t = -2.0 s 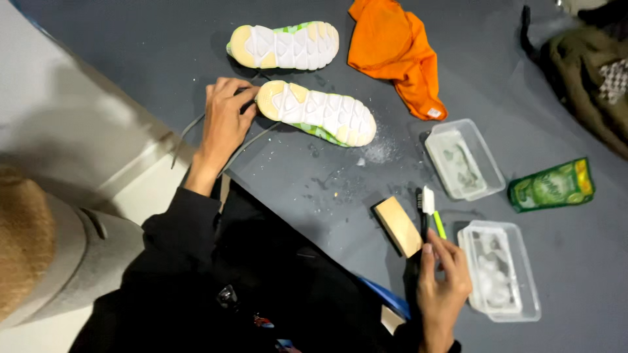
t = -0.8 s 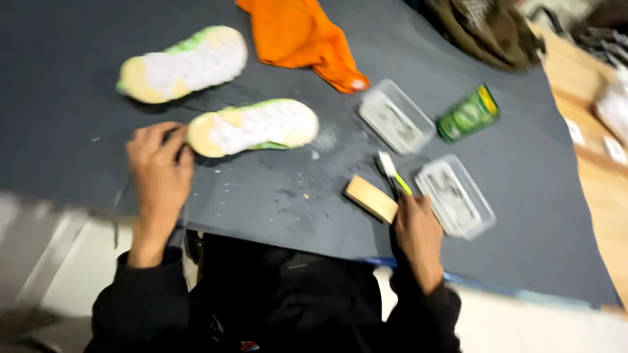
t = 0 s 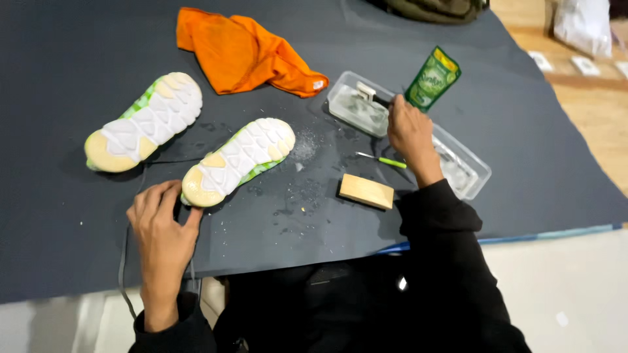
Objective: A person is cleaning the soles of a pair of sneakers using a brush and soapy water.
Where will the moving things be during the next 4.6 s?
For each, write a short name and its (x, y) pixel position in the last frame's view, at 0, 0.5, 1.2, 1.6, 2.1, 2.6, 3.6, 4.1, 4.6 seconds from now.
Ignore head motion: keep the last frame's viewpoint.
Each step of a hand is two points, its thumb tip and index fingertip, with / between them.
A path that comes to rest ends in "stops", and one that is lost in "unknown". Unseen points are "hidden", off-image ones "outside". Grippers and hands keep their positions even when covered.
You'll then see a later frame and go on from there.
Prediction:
green sneaker with white and yellow sole: (238, 162) (238, 162) (238, 162) (238, 162) (238, 162) (235, 161) (231, 183) (234, 195) (226, 193)
black-handled brush with white bristles: (384, 102) (378, 104) (376, 110) (383, 99) (383, 116) (375, 119) (290, 147) (289, 160) (274, 167)
left hand: (196, 204)/(184, 186) (201, 203)/(188, 186) (198, 208)/(187, 182) (184, 208)/(189, 182) (188, 209)/(190, 184) (209, 213)/(188, 179) (222, 233)/(190, 212) (224, 247)/(199, 224) (209, 234)/(198, 242)
right hand: (393, 111)/(397, 111) (386, 106)/(390, 110) (388, 120)/(389, 111) (391, 112)/(386, 100) (395, 138)/(391, 109) (380, 137)/(377, 117) (296, 146)/(289, 144) (298, 162)/(292, 159) (284, 170)/(279, 167)

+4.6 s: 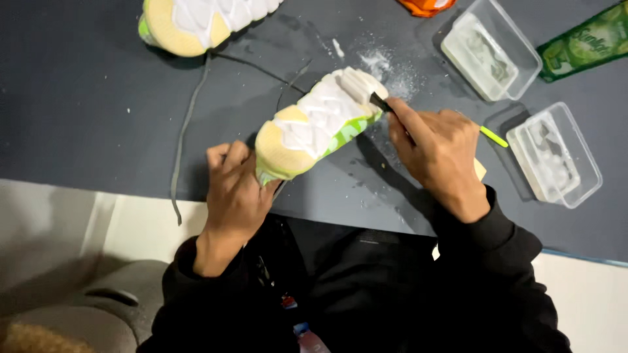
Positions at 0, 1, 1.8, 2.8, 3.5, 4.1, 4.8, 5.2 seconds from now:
green sneaker with white and yellow sole: (319, 124) (320, 132) (323, 132) (322, 133) (330, 140) (328, 142) (328, 142) (321, 132)
black-handled brush with white bristles: (385, 106) (385, 107) (391, 107) (394, 111) (413, 132) (411, 134) (405, 139) (402, 130)
left hand: (287, 169)/(267, 171) (285, 163)/(260, 168) (280, 160)/(261, 164) (281, 159)/(265, 160) (290, 171)/(263, 168) (279, 169)/(268, 147) (281, 168)/(266, 168) (271, 167)/(260, 165)
right hand: (397, 115)/(391, 107) (397, 110)/(386, 107) (395, 110)/(394, 100) (398, 115)/(395, 101) (419, 143)/(412, 127) (416, 139)/(411, 127) (412, 146)/(410, 130) (410, 141)/(406, 118)

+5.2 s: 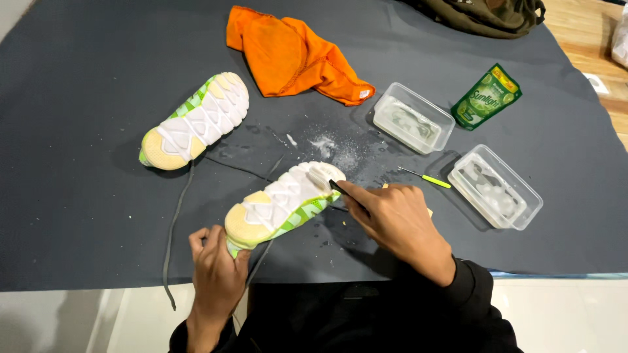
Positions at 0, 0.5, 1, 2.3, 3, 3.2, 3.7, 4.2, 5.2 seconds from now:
green sneaker with white and yellow sole: (285, 204) (287, 210) (283, 207) (288, 213) (300, 220) (298, 217) (296, 215) (295, 213) (301, 222)
black-handled brush with white bristles: (341, 191) (356, 180) (340, 182) (337, 171) (425, 130) (446, 120) (442, 121) (372, 165) (335, 199)
left hand: (247, 241)/(238, 240) (274, 253)/(240, 236) (264, 242)/(239, 247) (266, 249)/(237, 245) (266, 245)/(256, 226) (262, 243)/(249, 226) (267, 249)/(243, 234) (269, 251)/(239, 245) (269, 253)/(257, 259)
right hand: (349, 199)/(344, 182) (364, 191)/(358, 175) (351, 187)/(339, 178) (351, 186)/(331, 167) (421, 134)/(420, 123) (449, 124)/(444, 116) (447, 125)/(440, 115) (372, 174)/(369, 160) (343, 212)/(335, 193)

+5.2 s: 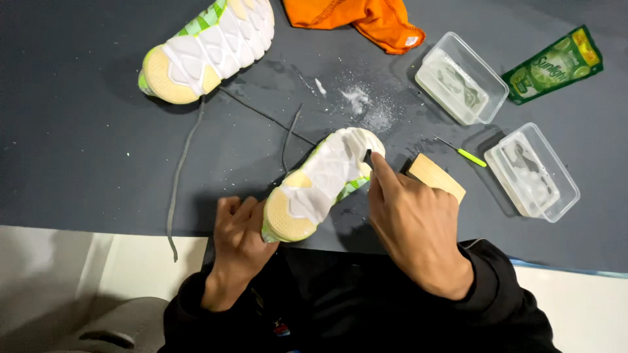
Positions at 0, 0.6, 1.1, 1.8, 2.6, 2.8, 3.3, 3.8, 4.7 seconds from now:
green sneaker with white and yellow sole: (323, 183) (313, 178) stops
black-handled brush with white bristles: (374, 165) (373, 153) (372, 144) (369, 155) (369, 156) (372, 158) (393, 153) (369, 149) (366, 148)
left hand: (284, 212)/(271, 218) (279, 204)/(258, 229) (274, 205)/(260, 226) (283, 203)/(257, 227) (282, 206)/(256, 225) (274, 204)/(257, 224) (268, 202)/(262, 217) (274, 201)/(253, 227) (289, 204)/(257, 220)
right hand: (381, 181)/(373, 158) (374, 159)/(373, 143) (377, 151)/(376, 137) (371, 159)/(374, 158) (374, 159)/(372, 157) (378, 165)/(374, 151) (398, 160)/(392, 143) (373, 156)/(370, 140) (366, 156)/(366, 140)

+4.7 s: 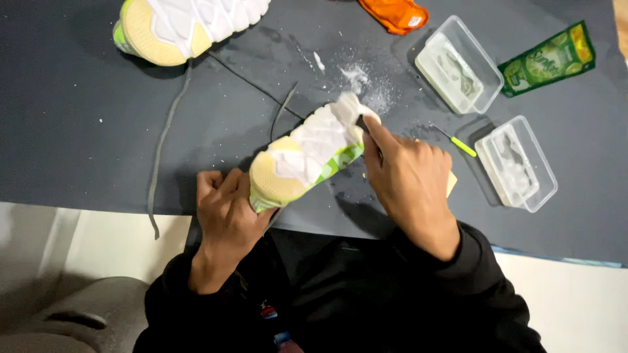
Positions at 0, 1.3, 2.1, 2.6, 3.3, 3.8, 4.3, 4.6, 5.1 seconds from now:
green sneaker with white and yellow sole: (311, 155) (315, 155) (314, 151) (316, 154) (324, 157) (328, 163) (330, 160) (326, 160) (331, 157)
black-handled brush with white bristles: (368, 130) (367, 132) (365, 131) (393, 112) (478, 128) (476, 128) (505, 86) (489, 99) (492, 93)
left hand: (284, 185)/(250, 201) (263, 180)/(250, 205) (276, 177)/(249, 204) (270, 177)/(249, 208) (299, 202)/(267, 174) (307, 214)/(272, 178) (305, 207)/(274, 174) (306, 212)/(269, 173) (302, 208)/(272, 168)
right hand: (368, 138)/(368, 122) (377, 141)/(368, 128) (368, 136)/(364, 122) (394, 120)/(393, 100) (477, 130)/(482, 116) (478, 131)/(479, 120) (498, 103)/(503, 81) (486, 107)/(491, 94) (487, 103)/(490, 86)

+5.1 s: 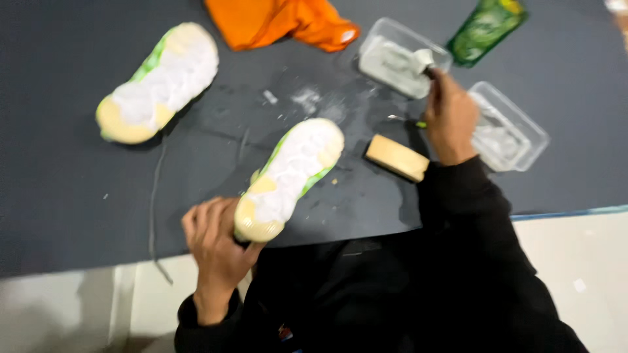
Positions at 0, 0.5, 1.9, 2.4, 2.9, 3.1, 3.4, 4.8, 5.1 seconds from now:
black-handled brush with white bristles: (435, 76) (430, 85) (426, 83) (426, 90) (396, 100) (400, 103) (403, 106) (364, 141) (358, 158)
left hand: (272, 230)/(241, 203) (268, 226)/(243, 197) (269, 228)/(232, 203) (268, 227)/(233, 201) (268, 231)/(234, 202) (266, 229)/(231, 203) (273, 229)/(229, 203) (265, 223)/(234, 198) (277, 234)/(235, 192)
right hand: (434, 86)/(431, 71) (435, 90)/(431, 78) (427, 108)/(429, 73) (427, 103)/(427, 81) (399, 124)/(400, 90) (406, 123)/(404, 92) (408, 126)/(407, 95) (372, 154)/(363, 132) (367, 171)/(358, 152)

